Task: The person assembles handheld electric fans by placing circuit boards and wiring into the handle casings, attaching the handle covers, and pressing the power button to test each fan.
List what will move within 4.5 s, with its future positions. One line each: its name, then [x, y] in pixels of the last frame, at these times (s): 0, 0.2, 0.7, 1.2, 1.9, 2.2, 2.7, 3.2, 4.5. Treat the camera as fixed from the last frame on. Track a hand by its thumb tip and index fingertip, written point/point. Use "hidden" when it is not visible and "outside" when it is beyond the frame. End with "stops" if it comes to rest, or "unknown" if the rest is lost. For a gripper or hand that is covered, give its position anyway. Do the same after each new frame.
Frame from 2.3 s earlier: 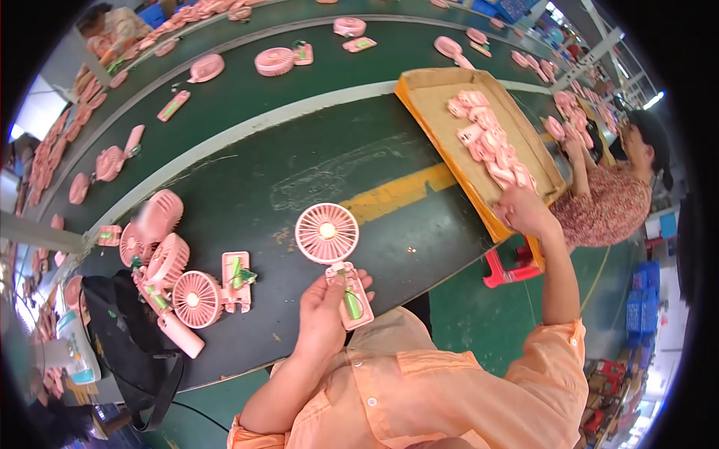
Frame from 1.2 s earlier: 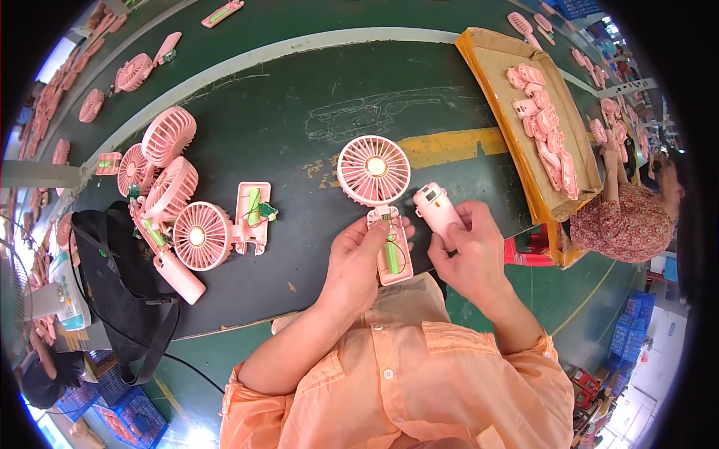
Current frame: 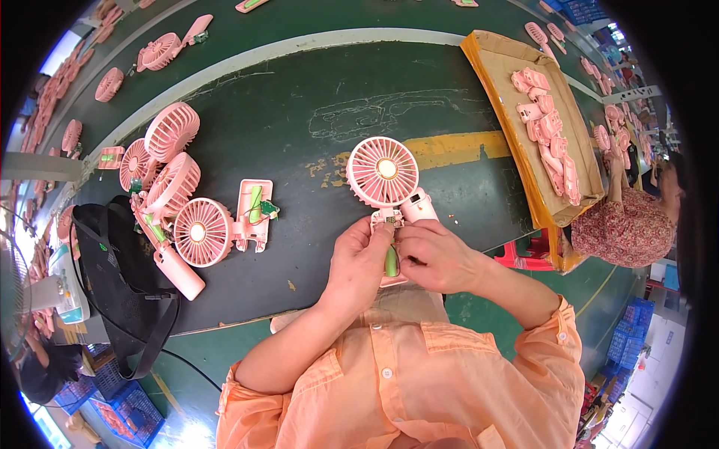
pink handheld fan: [384, 191] [383, 189] [386, 191] [391, 192] [406, 179] [408, 145] outside [449, 7] [449, 7]
pink handle cover: [420, 211] [423, 214] [427, 230] [397, 236] [403, 231] [408, 198] [424, 16] [461, 24] [461, 24]
round pink fan head: hidden hidden hidden hidden outside outside outside outside [380, 160]
pink handle casing with green battery: hidden hidden hidden hidden outside outside outside outside [410, 279]
small wired circuit board: hidden hidden hidden hidden hidden hidden hidden outside [377, 205]
left hand: [385, 223]/[398, 223] [385, 221]/[403, 218] [395, 234]/[407, 218] [399, 233]/[411, 220] [411, 234]/[413, 199] [421, 205]/[420, 160] [408, 168]/[402, 131] [411, 172]/[412, 144] [411, 236]/[421, 236]
right hand: [409, 266]/[409, 262] [425, 241]/[431, 230] [421, 256]/[437, 254] [393, 266]/[401, 252] [410, 233]/[410, 214] [414, 191]/[404, 170] [410, 12]/[417, 4] outside [377, 196]/[394, 159]

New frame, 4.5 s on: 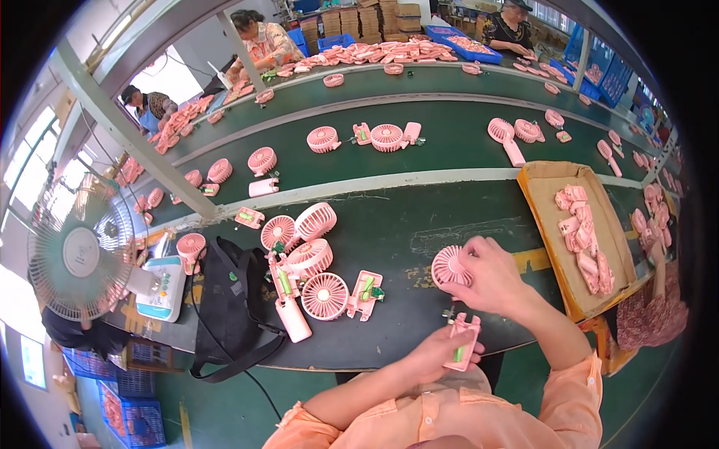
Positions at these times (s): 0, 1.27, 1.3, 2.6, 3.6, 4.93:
round pink fan head: [452, 268] [488, 307] [481, 315] [464, 282] stops
pink handle casing with green battery: [462, 343] [432, 301] [434, 302] [447, 330] [451, 337] [454, 338]
small wired circuit board: [448, 313] [436, 331] [433, 334] [466, 356] [466, 351] [459, 350]
left hand: [469, 328]/[477, 331] [429, 293]/[441, 298] [432, 294]/[443, 298] [452, 323]/[462, 322] [457, 337]/[469, 328] [460, 340]/[471, 332]
right hand: [448, 295]/[461, 271] [492, 312]/[482, 281] [483, 319]/[479, 285] [472, 342]/[472, 329] [476, 341]/[488, 346] [472, 343]/[472, 342]

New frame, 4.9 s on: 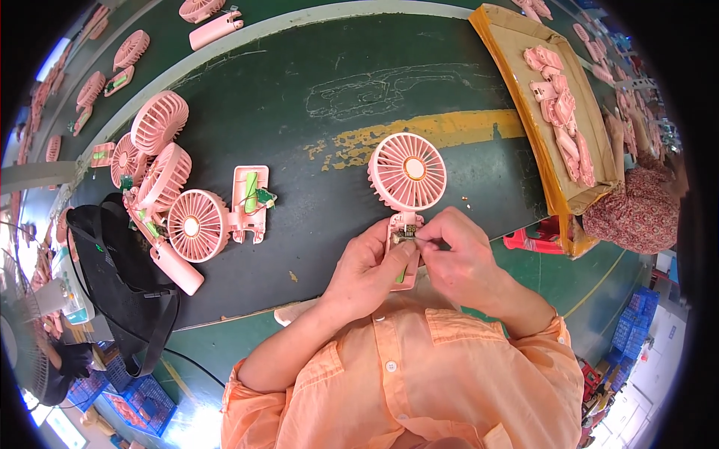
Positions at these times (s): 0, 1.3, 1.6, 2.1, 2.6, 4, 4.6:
round pink fan head: [408, 172] [392, 166] [394, 164] [398, 165] [404, 164] [383, 146] [391, 149]
pink handle casing with green battery: [402, 254] [395, 253] [395, 250] [396, 249] [400, 248] [396, 228] [409, 233]
small wired circuit board: [406, 233] [398, 223] [401, 220] [403, 222] [409, 221] [395, 202] [405, 204]
pink handle cover: hidden hidden hidden hidden hidden [455, 153] [439, 217]
left hand: [410, 242]/[424, 226] [399, 228]/[412, 222] [394, 216]/[411, 219] [396, 216]/[412, 224] [400, 220]/[413, 226] [392, 218]/[407, 195] [412, 227]/[424, 200]
right hand: [428, 244]/[428, 245] [417, 236]/[426, 243] [431, 230]/[427, 216] [433, 244]/[420, 234] [437, 265]/[425, 247] [479, 184]/[485, 180] [438, 247]/[454, 242]

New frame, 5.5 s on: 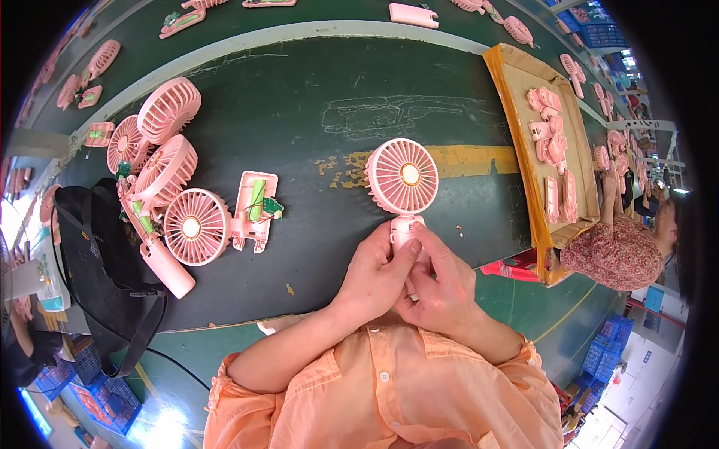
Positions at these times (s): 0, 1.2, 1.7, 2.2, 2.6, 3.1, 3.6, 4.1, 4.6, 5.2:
round pink fan head: [402, 176] [482, 229] [477, 223] [480, 243] [476, 247] [451, 175] [447, 176] [435, 177] [411, 178] [375, 166]
pink handle casing with green battery: [404, 249] [423, 280] [421, 280] [420, 291] [418, 296] [406, 258] [405, 255] [405, 238] [398, 258] [399, 247]
pink handle cover: [409, 240] [446, 282] [441, 284] [435, 300] [432, 305] [427, 264] [426, 260] [431, 245] [424, 267] [437, 252]
left hand: [414, 240]/[422, 232] [429, 291]/[421, 271] [429, 290]/[421, 256] [428, 296]/[415, 275] [425, 298]/[411, 284] [421, 271]/[415, 263] [419, 270]/[414, 261] [408, 264]/[399, 224] [420, 263]/[408, 214] [406, 240]/[402, 205]
right hand: [403, 274]/[416, 268] [429, 289]/[423, 250] [442, 280]/[424, 247] [432, 305]/[434, 223] [430, 303]/[428, 226] [423, 253]/[410, 217] [424, 250]/[411, 222] [401, 243]/[398, 217] [410, 246]/[396, 229] [414, 230]/[411, 225]

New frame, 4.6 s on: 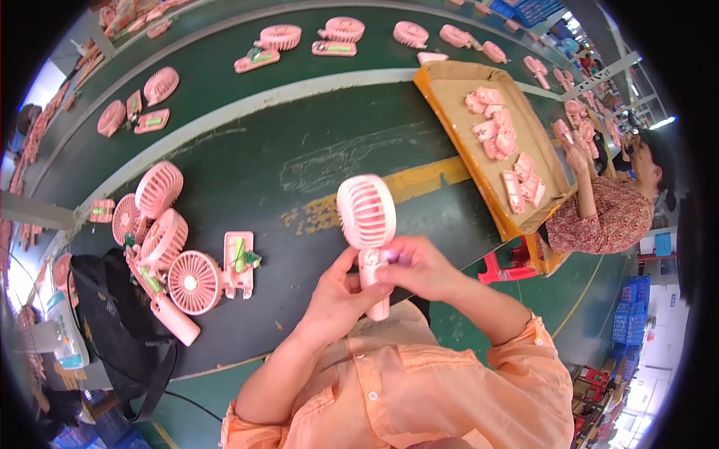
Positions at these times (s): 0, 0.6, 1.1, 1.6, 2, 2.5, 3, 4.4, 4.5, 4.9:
round pink fan head: [366, 211] [333, 209] [312, 221] [327, 223] [319, 217] [321, 217] [325, 218] [387, 234] [389, 213] [371, 208]
pink handle casing with green battery: [370, 283] [368, 273] [344, 288] [351, 292] [349, 284] [349, 285] [345, 279] [388, 331] [381, 315] [358, 286]
small wired circuit board: hidden [362, 249] [337, 265] [349, 269] [341, 259] [342, 261] hidden hidden hidden hidden
pink handle cover: [381, 283] [388, 267] [400, 221] [400, 221] [400, 221] [363, 267] [333, 272] [391, 332] [383, 319] [362, 281]
left hand: [389, 283]/[373, 243] [371, 266]/[365, 237] [329, 268]/[345, 258] [341, 269]/[357, 263] [336, 261]/[352, 253] [348, 271]/[355, 251] [351, 268]/[363, 254] [371, 317]/[399, 301] [379, 316]/[402, 299] [378, 293]/[371, 270]
right hand: [376, 270]/[363, 258] [377, 255]/[376, 252] [358, 268]/[370, 267] [360, 273]/[368, 282] [396, 235]/[411, 230] [378, 285]/[390, 278] [352, 296]/[360, 282] [397, 292]/[365, 270] [396, 277]/[363, 258] [368, 273]/[351, 251]

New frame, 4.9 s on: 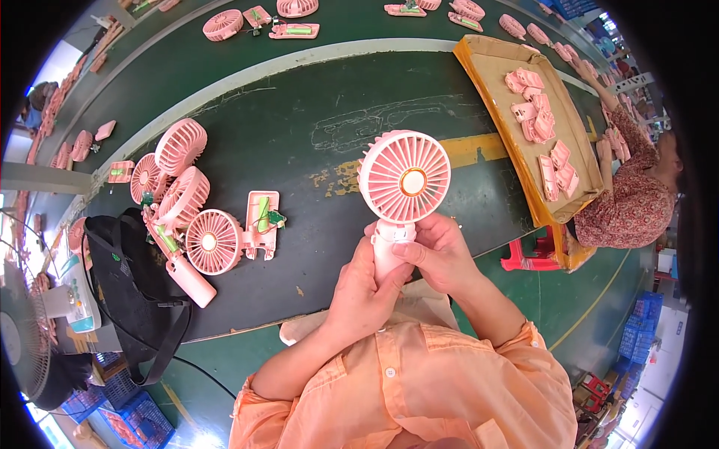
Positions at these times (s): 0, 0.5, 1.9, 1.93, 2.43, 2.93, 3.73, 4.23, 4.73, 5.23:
round pink fan head: [404, 176] [406, 165] [380, 181] [378, 181] [317, 185] [308, 186] [349, 189] stops
pink handle casing with green battery: [385, 256] [387, 245] [394, 245] [394, 245] [360, 246] [349, 254] [372, 272] stops
small wired circuit board: hidden hidden hidden hidden [352, 222] [338, 222] [365, 227] [366, 229] [367, 235] [368, 235]
pink handle cover: [393, 250] [396, 235] [389, 247] [388, 247] [424, 222] [479, 164] stops
left hand: [405, 266]/[399, 241] [404, 253]/[400, 229] [415, 245]/[402, 227] [412, 245]/[396, 226] [358, 236]/[363, 209] [335, 229]/[348, 216] [341, 227]/[381, 230] [357, 231]/[381, 238] [364, 241]/[381, 242] [365, 240]/[379, 239]
right hand: [398, 244]/[380, 219] [395, 230]/[381, 207] [400, 215]/[398, 180] [397, 222]/[393, 192] [419, 194]/[421, 196] [439, 173]/[451, 167] [381, 235]/[392, 240] [383, 235]/[392, 241] [386, 242]/[396, 250] [385, 242]/[396, 250]

